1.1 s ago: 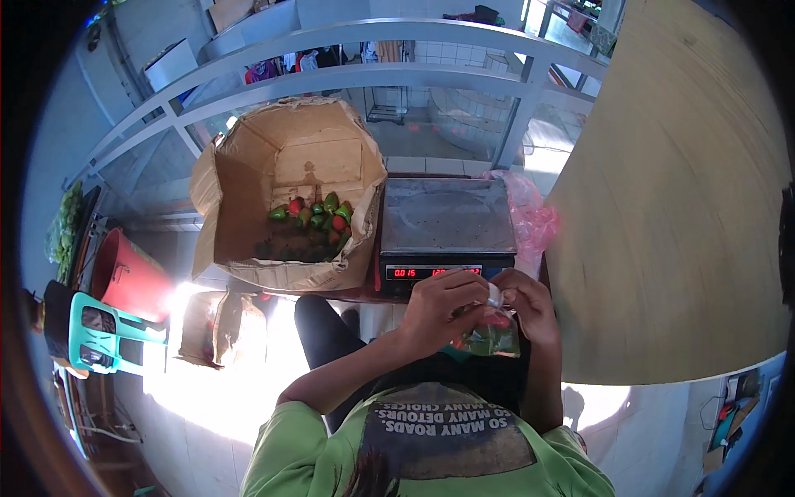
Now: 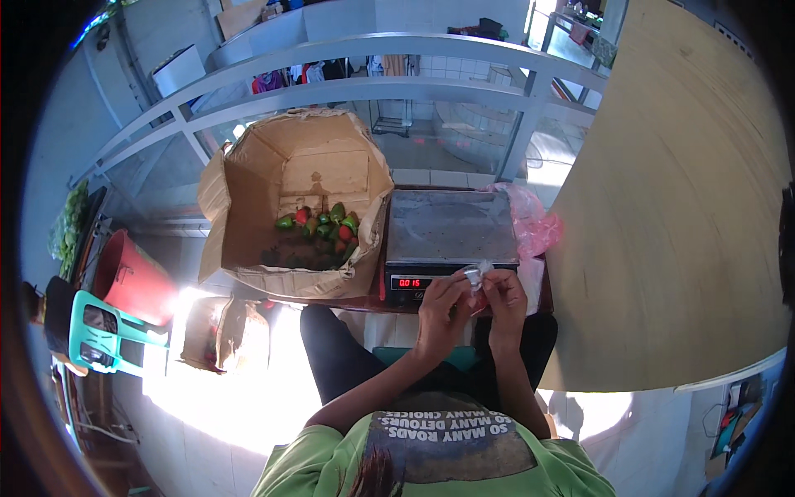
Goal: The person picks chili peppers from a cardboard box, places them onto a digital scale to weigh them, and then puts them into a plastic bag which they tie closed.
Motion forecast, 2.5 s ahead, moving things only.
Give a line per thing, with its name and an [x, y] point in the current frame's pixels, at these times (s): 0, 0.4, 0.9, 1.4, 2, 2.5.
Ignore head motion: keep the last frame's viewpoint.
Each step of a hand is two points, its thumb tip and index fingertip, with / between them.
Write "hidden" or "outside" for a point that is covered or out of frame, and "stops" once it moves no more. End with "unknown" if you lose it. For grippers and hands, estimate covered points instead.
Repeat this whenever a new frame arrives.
small clear plastic bag of chili peppers: [476, 296] [487, 295] [476, 305] [475, 301] [486, 315] [490, 324]
left hand: [469, 298]/[468, 283] [489, 311]/[489, 279] [476, 288]/[475, 277] [469, 287]/[470, 279] [486, 304]/[487, 292] [490, 301]/[496, 294]
right hand: [489, 279]/[487, 280] [489, 283]/[492, 274] [486, 293]/[488, 289] [485, 289]/[485, 287] [501, 292]/[499, 293] [501, 312]/[499, 303]

